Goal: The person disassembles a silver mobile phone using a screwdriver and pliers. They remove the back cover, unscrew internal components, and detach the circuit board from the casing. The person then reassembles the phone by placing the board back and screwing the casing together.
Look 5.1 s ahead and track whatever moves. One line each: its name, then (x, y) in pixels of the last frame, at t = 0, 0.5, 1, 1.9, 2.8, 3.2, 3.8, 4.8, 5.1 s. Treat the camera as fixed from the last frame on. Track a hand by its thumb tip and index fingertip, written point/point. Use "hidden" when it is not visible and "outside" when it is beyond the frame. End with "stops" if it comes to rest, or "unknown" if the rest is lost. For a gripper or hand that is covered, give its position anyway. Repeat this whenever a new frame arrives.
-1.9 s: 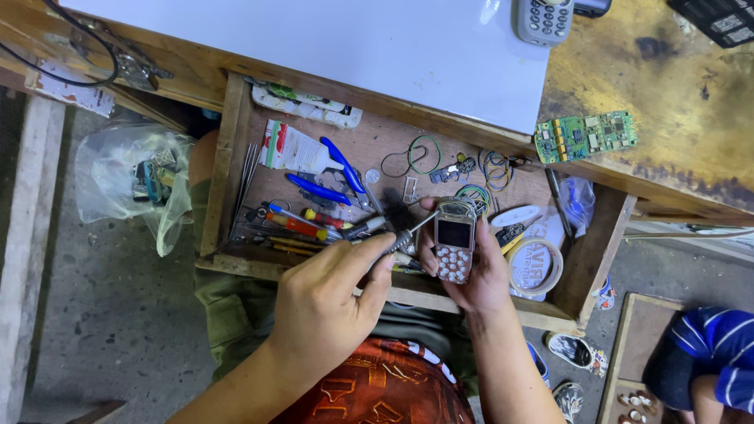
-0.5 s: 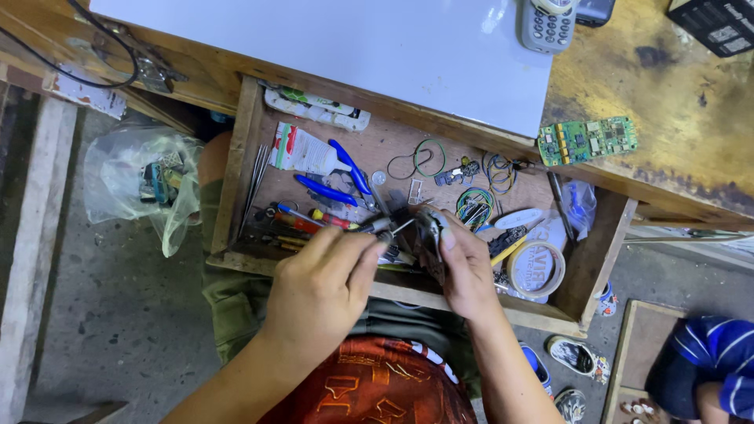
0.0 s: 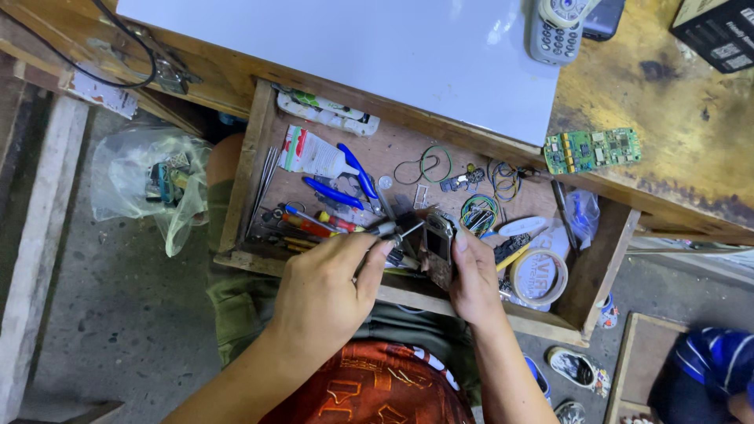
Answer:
silver mobile phone body with screen and keypad: (438, 249) (451, 247) (455, 244) (452, 238) (476, 246) (471, 249) (468, 249) stops
dark-handled screwdriver: (395, 241) (393, 232) (374, 228) (374, 228) hidden hidden hidden hidden hidden
blue-handled cutting pliers: (351, 185) (351, 185) (351, 185) (355, 178) (390, 199) (406, 240) (413, 245) (429, 226) (429, 225)
left hand: (387, 250)/(380, 237) (383, 242)/(378, 228) (375, 234)/(356, 195) (342, 208)/(349, 189) (364, 197)/(379, 201) (385, 241)/(388, 227) (397, 266)/(400, 203) (414, 247)/(422, 196) (414, 245)/(422, 195)
right hand: (459, 237)/(426, 225) (480, 221)/(433, 216) (485, 218)/(431, 205) (438, 246)/(437, 197) (487, 259)/(450, 207) (485, 259)/(443, 210) (521, 237)/(446, 201) (508, 240)/(442, 196) (506, 240)/(444, 197)

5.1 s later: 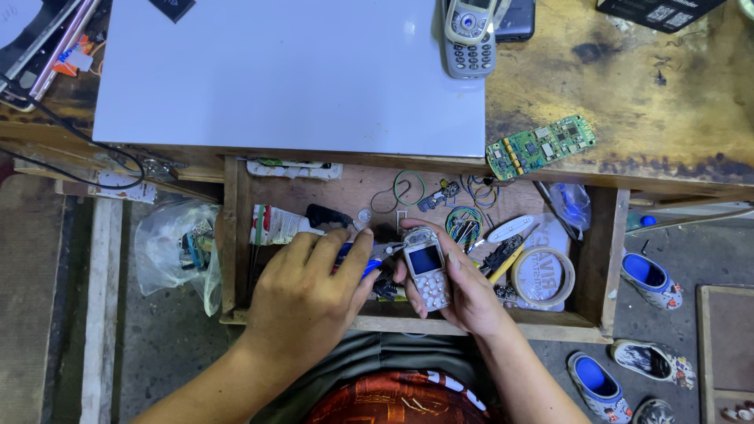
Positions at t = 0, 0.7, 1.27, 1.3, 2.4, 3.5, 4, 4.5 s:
silver mobile phone body with screen and keypad: (428, 270) (424, 267) (426, 266) (425, 265) (429, 268) (418, 251) (409, 249) (379, 241)
blue-handled cutting pliers: (364, 261) (368, 262) (363, 253) (363, 253) (358, 263) (273, 259) stops
left hand: (372, 279)/(364, 233) (377, 275)/(366, 242) (374, 274)/(355, 269) (374, 275)/(355, 269) (373, 275)/(350, 264) (383, 276)/(351, 250) (392, 272)/(384, 241) (366, 256)/(377, 237)
right hand: (455, 258)/(406, 224) (443, 255)/(408, 225) (443, 250)/(411, 226) (442, 250)/(412, 226) (452, 237)/(405, 235) (423, 246)/(411, 220) (427, 243)/(415, 223) (447, 231)/(425, 220)

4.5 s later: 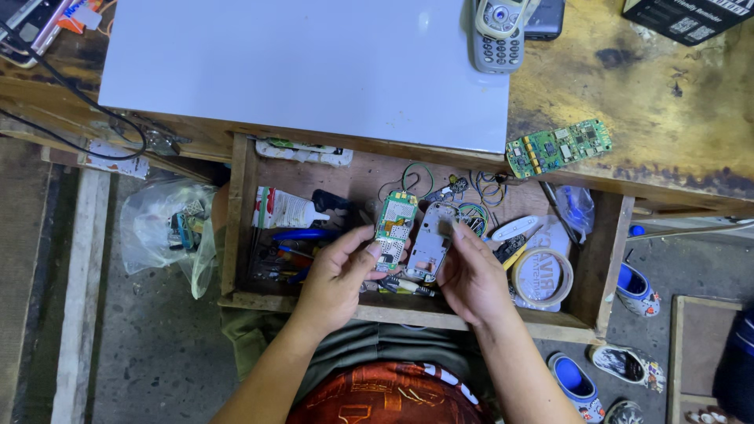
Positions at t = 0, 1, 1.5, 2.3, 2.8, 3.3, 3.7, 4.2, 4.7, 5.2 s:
silver mobile phone body with screen and keypad: (390, 234) (401, 237) (409, 247) (397, 265) (396, 266) (391, 257) (370, 248) (364, 254) stops
green circuit board with gold keypad contacts: (395, 228) (407, 239) (421, 247) (405, 255) (405, 251) (406, 243) (423, 243) (443, 254) stops
left hand: (376, 249)/(387, 230) (406, 273)/(382, 225) (412, 290)/(393, 221) (407, 287)/(396, 235) (398, 281)/(393, 230) (398, 266)/(389, 222) (375, 251)/(360, 207) (350, 245)/(365, 208) (349, 241)/(374, 214) (353, 243)/(375, 216)
right hand: (458, 229)/(437, 217) (421, 250)/(439, 203) (415, 269)/(423, 212) (408, 272)/(401, 233) (411, 263)/(402, 226) (411, 255)/(406, 218) (439, 235)/(436, 199) (466, 234)/(432, 209) stops

